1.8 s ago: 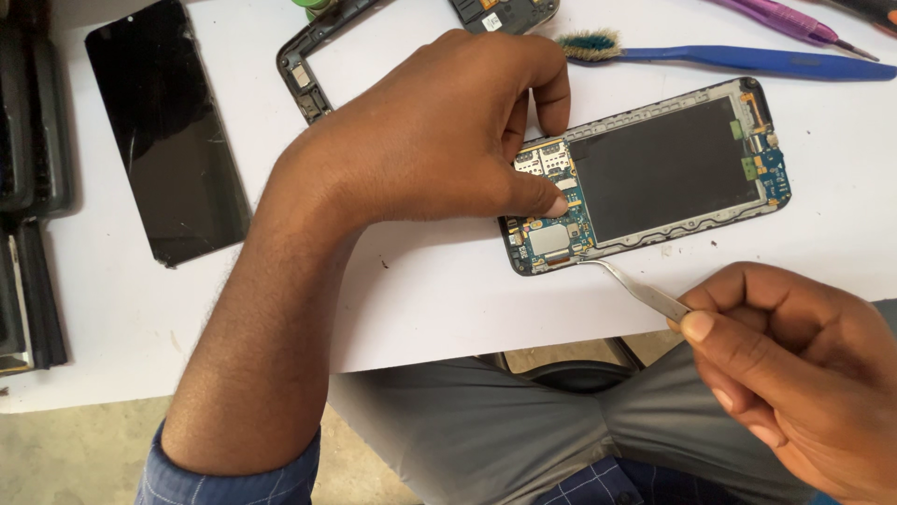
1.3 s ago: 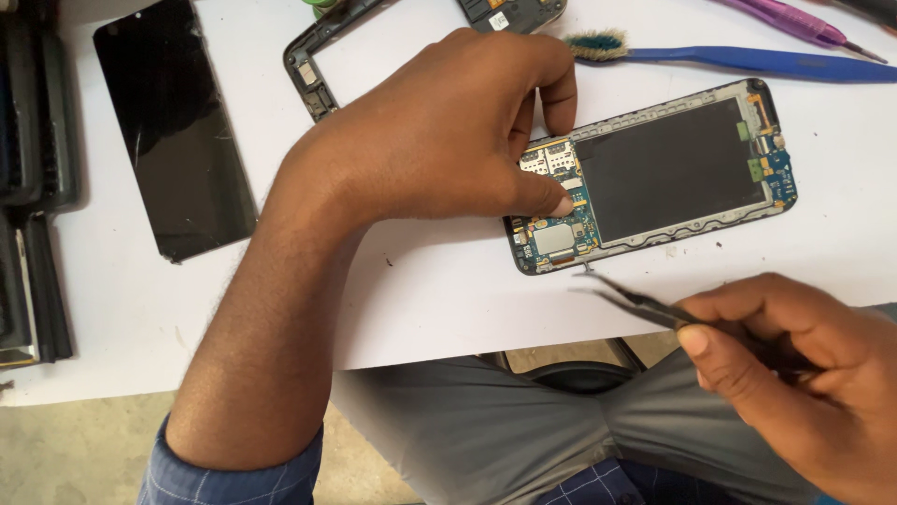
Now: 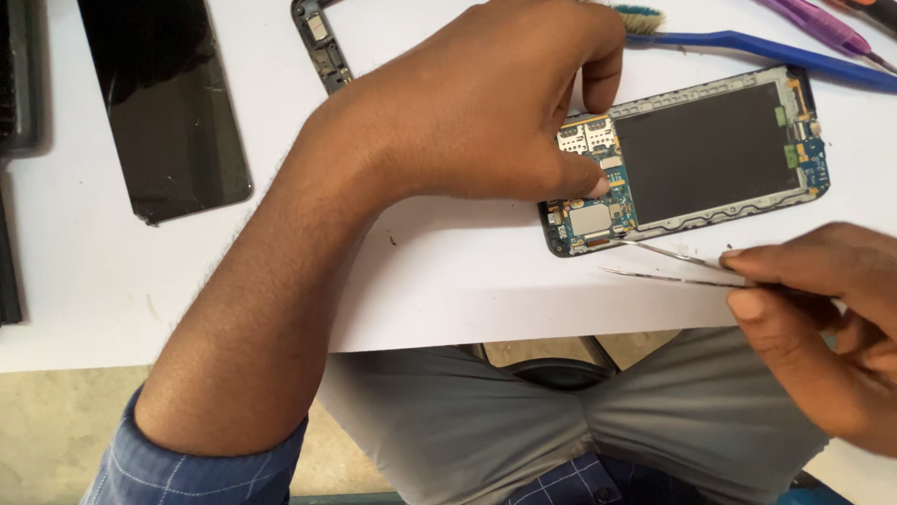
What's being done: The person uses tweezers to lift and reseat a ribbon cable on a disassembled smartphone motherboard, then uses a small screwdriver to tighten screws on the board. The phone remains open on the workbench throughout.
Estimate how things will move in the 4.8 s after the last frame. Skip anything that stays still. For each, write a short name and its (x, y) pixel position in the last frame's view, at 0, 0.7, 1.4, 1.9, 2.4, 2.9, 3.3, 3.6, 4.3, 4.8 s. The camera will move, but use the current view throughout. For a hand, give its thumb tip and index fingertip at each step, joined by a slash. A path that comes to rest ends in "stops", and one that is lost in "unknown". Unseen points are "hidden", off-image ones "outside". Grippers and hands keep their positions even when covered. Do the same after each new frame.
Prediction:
curved metal tweezers: (743, 278) (725, 275) (728, 266) (728, 242) (725, 240) (724, 224) (736, 231) (738, 240) (734, 237) (729, 236)
right hand: (742, 298)/(738, 261) (727, 288)/(726, 258) (730, 285)/(740, 245) (755, 251)/(734, 225) (749, 242)/(729, 225) (751, 209)/(724, 215) (771, 242)/(763, 217) (767, 247)/(760, 229) (761, 243)/(750, 218) (758, 242)/(744, 217)

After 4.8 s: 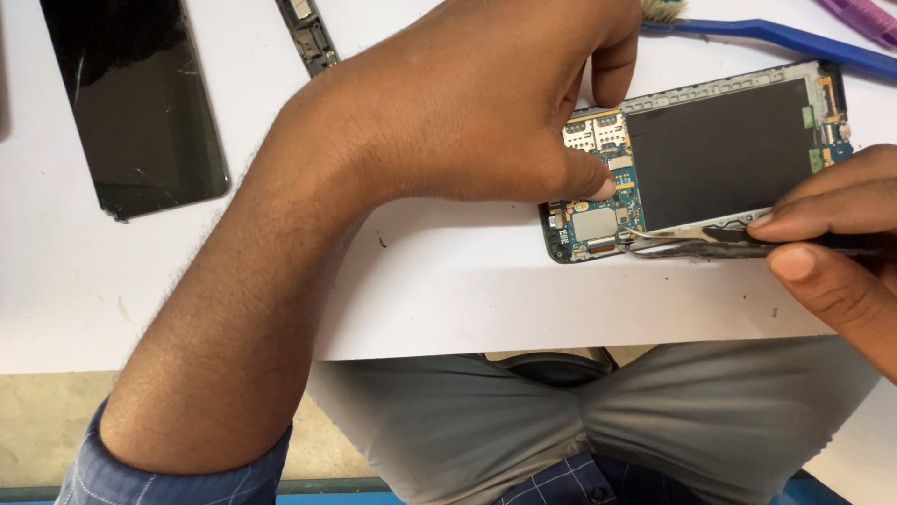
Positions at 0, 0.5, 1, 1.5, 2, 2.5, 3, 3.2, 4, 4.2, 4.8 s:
curved metal tweezers: (750, 245) (746, 245) (739, 241) (771, 210) (745, 238) (737, 227) (734, 243) stops
right hand: (783, 254)/(767, 225) (777, 253)/(765, 226) (775, 250)/(761, 219) (791, 242)/(779, 198) (759, 260)/(758, 215) (767, 269)/(773, 225) (756, 272)/(762, 228) (756, 271)/(763, 231) (757, 272)/(761, 230) (749, 268)/(751, 230) (758, 270)/(764, 229)

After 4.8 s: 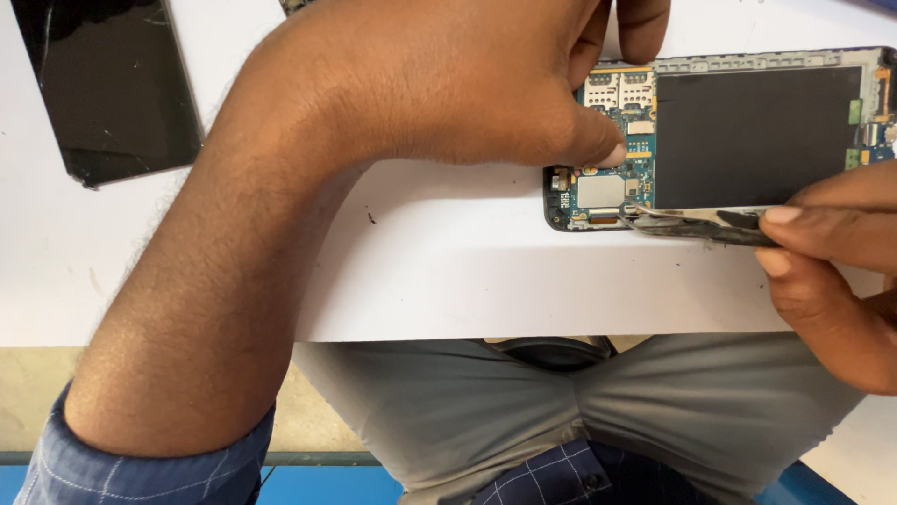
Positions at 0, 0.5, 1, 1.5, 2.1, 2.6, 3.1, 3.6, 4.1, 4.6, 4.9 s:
curved metal tweezers: (748, 229) (748, 229) (746, 213) (757, 221) (787, 222) (782, 214) (783, 224) (780, 215) (808, 200) (861, 261) outside
opened smartphone with exposed motherboard: (723, 139) (722, 140) (722, 139) (726, 139) (725, 137) (718, 120) (723, 102) (736, 96) (768, 73) outside (839, 43)
left hand: (590, 151)/(604, 66) (586, 150)/(601, 67) (586, 153)/(603, 65) (592, 153)/(611, 57) (596, 161)/(612, 61) (588, 133)/(621, 40) (591, 126)/(617, 34) (589, 124)/(621, 34) (594, 104)/(633, 18) (635, 204)/outside (646, 222)/outside
right hand: (773, 259)/(783, 214) (771, 257)/(779, 210) (765, 247)/(779, 210) (766, 260)/(792, 210) (796, 242)/(792, 213) (812, 228)/(792, 199) (807, 228)/(786, 209) (802, 220)/(784, 194) (822, 213)/(819, 179) (857, 270)/(875, 230) outside

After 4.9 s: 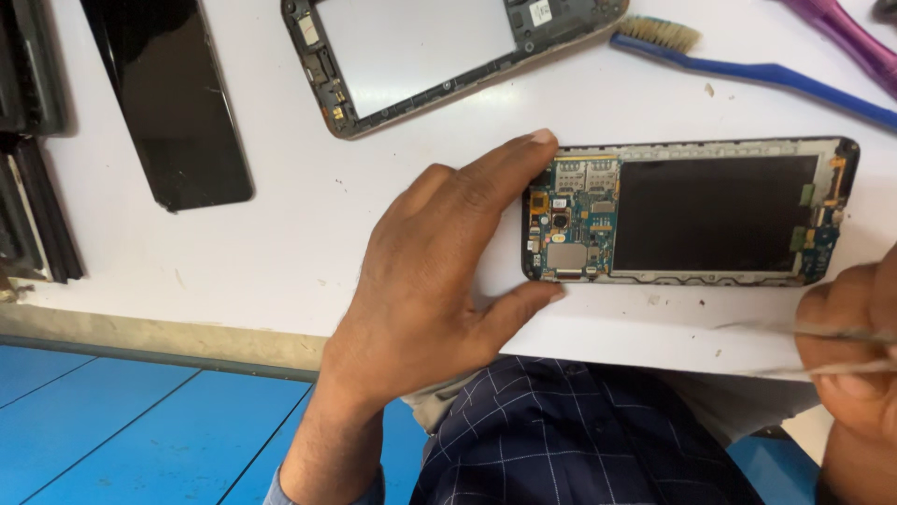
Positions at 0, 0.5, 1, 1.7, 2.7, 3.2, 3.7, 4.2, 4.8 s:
curved metal tweezers: (841, 351) (794, 280) (721, 361) (689, 383) (688, 378) (697, 357) (721, 322) (726, 301) (743, 302)
opened smartphone with exposed motherboard: (687, 213) (676, 246) (653, 269) (672, 249) (673, 244) (673, 241) (674, 241) (672, 246) (667, 254)
left hand: (558, 300)/(542, 147) (548, 307)/(524, 187) (537, 306)/(508, 209) (545, 308)/(529, 162) (549, 305)/(531, 161) (549, 305)/(530, 156) (545, 305)/(532, 156) (540, 306)/(528, 159) (541, 310)/(524, 162)
right hand: (881, 341)/(879, 338) (785, 329)/(785, 277) (648, 335)/(673, 304) (626, 356)/(646, 343) (625, 353)/(647, 336) (633, 343)/(632, 311) (659, 333)/(641, 295) (656, 318)/(648, 285) (655, 318)/(658, 270)

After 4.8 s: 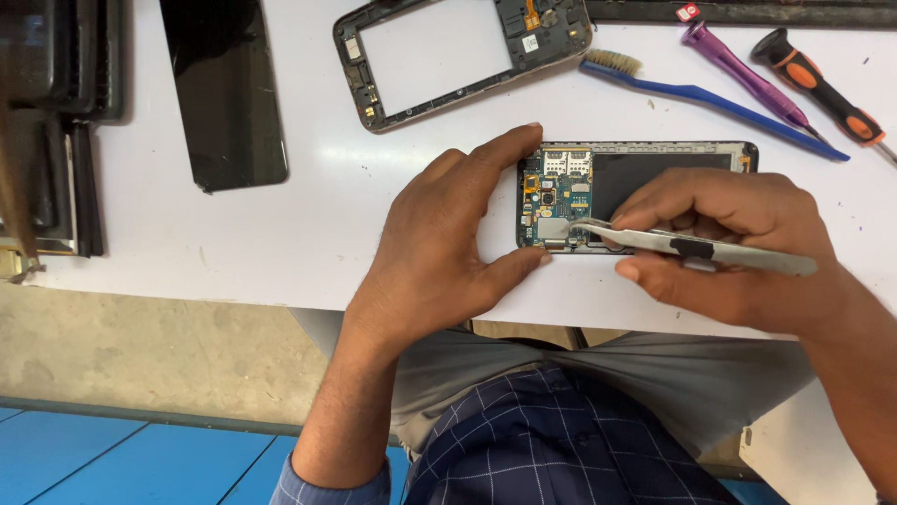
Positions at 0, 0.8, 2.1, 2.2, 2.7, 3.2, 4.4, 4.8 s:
curved metal tweezers: (694, 248) (722, 258) (689, 233) (691, 232) stops
opened smartphone with exposed motherboard: (636, 196) (634, 195) (645, 201) (649, 203) (655, 200) (655, 197) stops
left hand: (540, 260)/(530, 128) (538, 259)/(525, 139) (544, 243)/(549, 239) (543, 245)/(551, 240) (543, 253)/(539, 245) (541, 252)/(537, 248) (544, 256)/(550, 238) (541, 251)/(538, 243)
right hand: (629, 271)/(629, 231) (714, 255)/(696, 227) (697, 240)/(694, 225) stops

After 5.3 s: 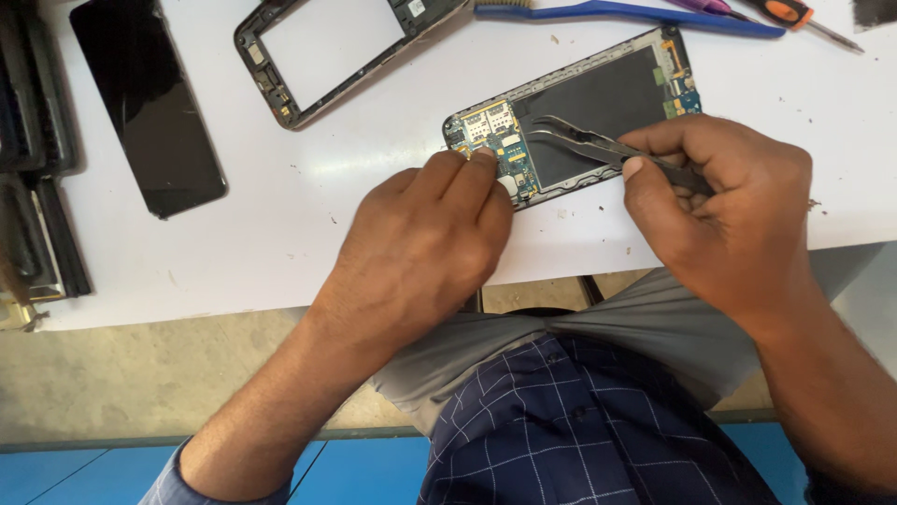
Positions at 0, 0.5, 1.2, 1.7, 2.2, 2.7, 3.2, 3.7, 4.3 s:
curved metal tweezers: (628, 157) (649, 133) (717, 25) (674, 26) hidden hidden hidden hidden hidden
opened smartphone with exposed motherboard: (575, 122) (573, 123) (546, 139) (550, 122) outside outside outside outside outside
left hand: (471, 210)/(473, 195) (513, 229)/(448, 103) (473, 239)/(425, 114) (459, 203)/(390, 69) outside outside outside outside outside
right hand: (635, 159)/(632, 144) (666, 134)/(662, 138) (718, 39)/(747, 27) (683, 46)/(669, 44) outside outside outside outside outside

